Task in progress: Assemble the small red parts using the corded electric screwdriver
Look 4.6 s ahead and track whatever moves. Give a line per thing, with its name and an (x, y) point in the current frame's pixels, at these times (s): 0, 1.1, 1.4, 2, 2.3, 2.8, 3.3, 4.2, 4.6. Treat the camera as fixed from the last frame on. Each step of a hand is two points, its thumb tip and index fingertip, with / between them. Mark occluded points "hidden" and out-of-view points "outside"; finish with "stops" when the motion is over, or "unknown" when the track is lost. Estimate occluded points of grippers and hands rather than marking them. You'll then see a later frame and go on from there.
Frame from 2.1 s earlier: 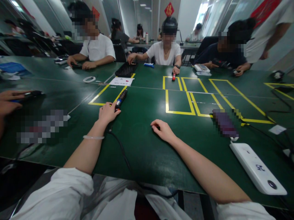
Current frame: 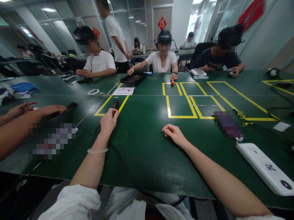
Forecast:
corded electric screwdriver: (115, 106) (115, 112) (115, 112) (115, 112) (115, 112) (115, 112) (114, 111) (158, 121) (161, 123)
left hand: (120, 113)/(119, 112) (161, 132)/(161, 131) (161, 134)/(161, 132) (161, 134)/(161, 132) (161, 134)/(161, 132) (147, 124)/(148, 119) (117, 122)/(112, 117) (156, 136)/(155, 124) (158, 138)/(159, 126)
right hand: (164, 129)/(163, 131) (163, 132)/(162, 131) (162, 133)/(163, 132) (162, 134)/(162, 132) stops

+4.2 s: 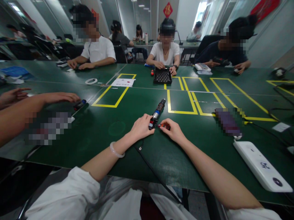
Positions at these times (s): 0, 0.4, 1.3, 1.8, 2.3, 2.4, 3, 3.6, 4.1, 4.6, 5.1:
corded electric screwdriver: (157, 114) (161, 116) (158, 112) (123, 103) (114, 102) (114, 102) (116, 105) stops
small red part with metal tip: (160, 125) (158, 127) hidden hidden hidden hidden (146, 121) (157, 129) stops
left hand: (154, 129)/(153, 118) (156, 132)/(157, 120) (152, 126)/(152, 114) (122, 114)/(118, 106) (114, 114)/(108, 107) (113, 113)/(108, 110) (147, 118)/(149, 118) (159, 126)/(159, 129) (159, 130)/(159, 127) (158, 129)/(158, 127) (157, 130)/(156, 132)

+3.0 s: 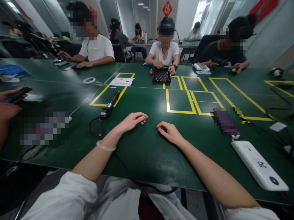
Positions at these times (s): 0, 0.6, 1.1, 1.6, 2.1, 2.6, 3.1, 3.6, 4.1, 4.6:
corded electric screwdriver: (110, 105) (110, 105) (110, 105) (110, 105) (110, 105) (110, 105) (125, 106) (136, 108) (157, 116) (158, 117)
small red part with metal tip: (144, 120) (155, 128) (156, 126) (157, 126) (157, 128) (157, 127) (155, 128) stops
left hand: (145, 118)/(147, 117) (157, 125)/(157, 129) (157, 129)/(157, 127) (156, 129)/(156, 126) (155, 129)/(154, 132) (121, 110)/(116, 104) unknown

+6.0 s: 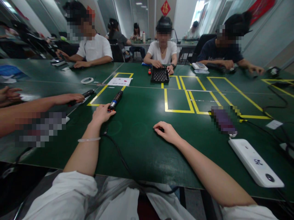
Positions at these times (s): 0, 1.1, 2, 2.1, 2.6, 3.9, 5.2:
corded electric screwdriver: (115, 102) (109, 103) (109, 103) (109, 103) (109, 103) (117, 104) (156, 117)
small red part with metal tip: hidden (142, 119) (153, 126) stops
left hand: (116, 111)/(110, 104) (144, 117)/(146, 117) (154, 129)/(153, 127) (154, 129)/(153, 127) (154, 130)/(153, 128) (122, 114)/(116, 108) (155, 131)/(155, 119)

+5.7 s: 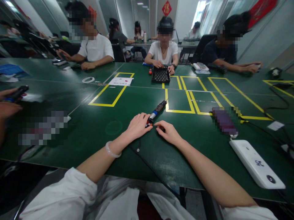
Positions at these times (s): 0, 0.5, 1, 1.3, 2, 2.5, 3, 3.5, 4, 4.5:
corded electric screwdriver: (155, 113) (123, 103) (114, 102) stops
left hand: (151, 126)/(151, 116) (121, 114)/(118, 108) (112, 113)/(107, 104) (111, 111)/(107, 111) (157, 128)/(159, 122) (156, 128)/(156, 128) (156, 129)/(155, 126) (155, 129)/(155, 126) (140, 114)/(140, 112) (114, 114)/(109, 108)

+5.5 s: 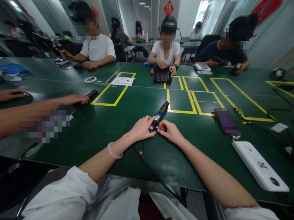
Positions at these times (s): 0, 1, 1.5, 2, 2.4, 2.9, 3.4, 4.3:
corded electric screwdriver: (159, 116) (159, 113) (125, 102) (115, 101) (117, 99) (115, 104) stops
left hand: (155, 132)/(157, 117) (153, 126)/(155, 114) (125, 112)/(121, 103) (117, 112)/(111, 106) (120, 106)/(119, 106) (156, 128)/(160, 122) (157, 128)/(158, 129) (157, 129)/(157, 127)

